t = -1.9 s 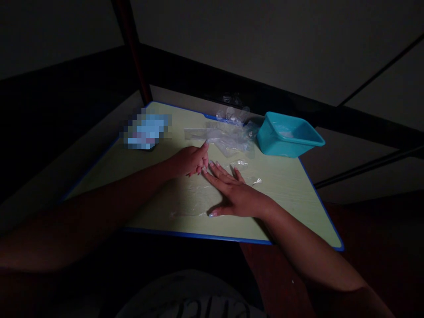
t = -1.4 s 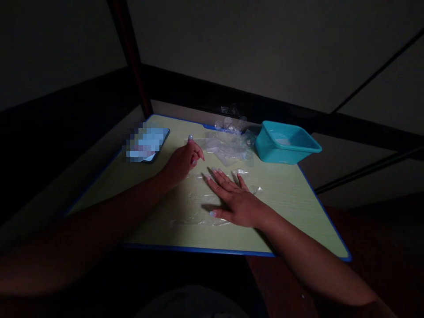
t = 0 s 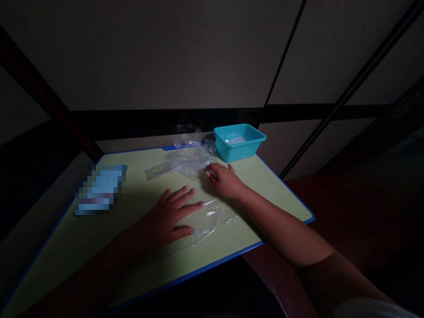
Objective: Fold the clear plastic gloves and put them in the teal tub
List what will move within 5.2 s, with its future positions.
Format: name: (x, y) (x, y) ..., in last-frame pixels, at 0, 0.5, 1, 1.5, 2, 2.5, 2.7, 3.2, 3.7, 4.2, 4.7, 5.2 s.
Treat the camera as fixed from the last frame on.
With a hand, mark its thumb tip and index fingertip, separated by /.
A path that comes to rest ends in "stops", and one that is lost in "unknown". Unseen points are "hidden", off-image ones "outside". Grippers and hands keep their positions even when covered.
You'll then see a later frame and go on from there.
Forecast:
clear plastic glove: (197, 216) (202, 212) (193, 215) (184, 218) (183, 218) (186, 217) (186, 217) (185, 215) (182, 214) (185, 211) (187, 209) (189, 206)
left hand: (192, 231)/(203, 205) (192, 237)/(201, 204) (175, 188)/(182, 185) (165, 185)/(168, 185) (168, 186)/(169, 186) (169, 186)/(169, 186) (169, 186)/(171, 186) (171, 186)/(172, 188) (173, 184)/(176, 193) (174, 186)/(164, 204) (178, 189)/(172, 206) (180, 196)/(175, 206)
right hand: (208, 174)/(205, 172) (217, 196)/(224, 191) (205, 202)/(211, 199) (196, 219)/(197, 216) (218, 260)/(202, 253) (227, 264)/(206, 253) (227, 265)/(208, 253) (225, 261)/(202, 248) (223, 258)/(200, 246) (224, 260)/(200, 247) (223, 259)/(197, 244) (214, 230)/(195, 223)

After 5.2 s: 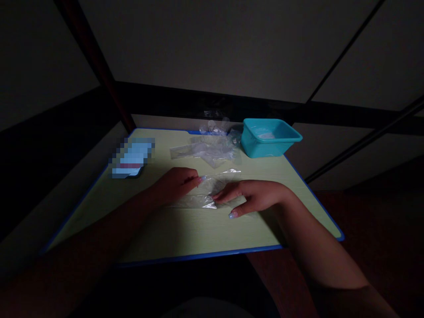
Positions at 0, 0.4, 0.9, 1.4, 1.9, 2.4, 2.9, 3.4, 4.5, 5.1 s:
clear plastic glove: (209, 192) (208, 192) (209, 192) (210, 191) (215, 197) (222, 195) (223, 195) (222, 194) (223, 196) (207, 197)
left hand: (202, 180)/(194, 189) (204, 191)/(198, 194) (203, 198)/(193, 198) (205, 199)/(189, 204) (204, 192)/(191, 204) (213, 229)/(228, 208) (210, 224)/(224, 211) (209, 222)/(224, 204) (209, 215)/(221, 207) (183, 151)/(193, 161)
right hand: (232, 221)/(213, 209) (228, 218)/(214, 210) (223, 213)/(218, 213) (220, 201)/(219, 207) (222, 176)/(221, 185) (235, 194)/(240, 197) unknown

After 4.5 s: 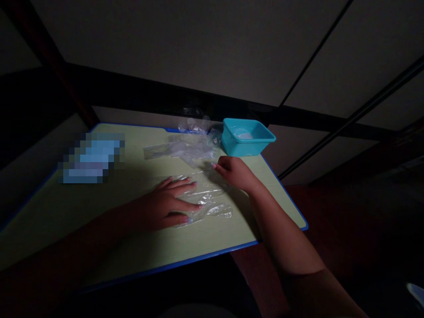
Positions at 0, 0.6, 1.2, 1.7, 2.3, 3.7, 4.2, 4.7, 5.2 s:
clear plastic glove: (202, 197) (185, 200) (171, 202) (171, 201) (173, 202) (178, 201) (178, 200) (181, 198) (185, 196)
left hand: (187, 219)/(201, 209) (157, 151)/(169, 162) (141, 139)/(158, 159) (147, 141)/(161, 162) (152, 144)/(164, 166) (155, 148)/(165, 167) (155, 149)/(166, 167) (157, 151)/(167, 169) (183, 187)/(180, 192)
right hand: (212, 165)/(219, 173) (201, 177)/(202, 174) (203, 252)/(176, 239) (204, 254)/(171, 239) (192, 226)/(177, 210) (193, 229)/(192, 224) (191, 225)/(191, 222) (193, 220)/(193, 224) (197, 216)/(194, 221)

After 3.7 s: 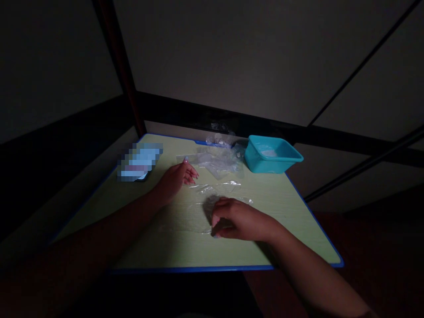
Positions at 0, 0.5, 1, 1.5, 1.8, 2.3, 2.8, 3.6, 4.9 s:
clear plastic glove: (204, 208) (204, 207) (206, 206) (210, 204) (213, 202) (213, 200) (210, 197) (202, 196) (198, 195)
left hand: (190, 158)/(195, 175) (189, 159)/(196, 175) (191, 161)/(196, 177) (210, 195)/(206, 200) (209, 219)/(207, 212) (205, 213)/(200, 214) (197, 206)/(194, 206) (185, 181)/(178, 185) (175, 179)/(176, 182)
right hand: (215, 238)/(215, 232) (214, 233)/(214, 230) (215, 229)/(216, 232) (219, 225)/(217, 229) (221, 218)/(219, 220) (216, 213)/(216, 211) (220, 203)/(222, 207) (220, 191)/(221, 196) (217, 188)/(218, 192)

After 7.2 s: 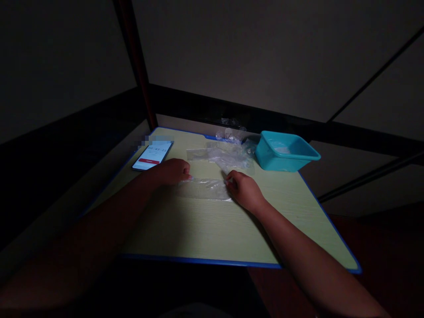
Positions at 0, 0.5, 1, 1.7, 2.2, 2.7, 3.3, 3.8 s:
left hand: (190, 178)/(183, 179) (190, 170)/(184, 178) (186, 176)/(183, 178) (182, 173)/(181, 175) (181, 173)/(182, 175) (183, 172)/(181, 174) (183, 173)/(179, 174) (202, 164)/(202, 161)
right hand: (229, 183)/(226, 180) (213, 203)/(206, 182) (212, 204)/(206, 182) (214, 206)/(209, 183) (220, 204)/(215, 182) (219, 205)/(214, 183) unknown

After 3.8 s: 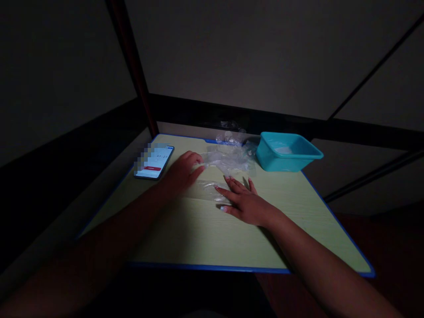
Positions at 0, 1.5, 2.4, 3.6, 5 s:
left hand: (203, 168)/(203, 165) (213, 197)/(214, 178) (212, 198)/(213, 177) (213, 199)/(219, 183) (210, 195)/(219, 183)

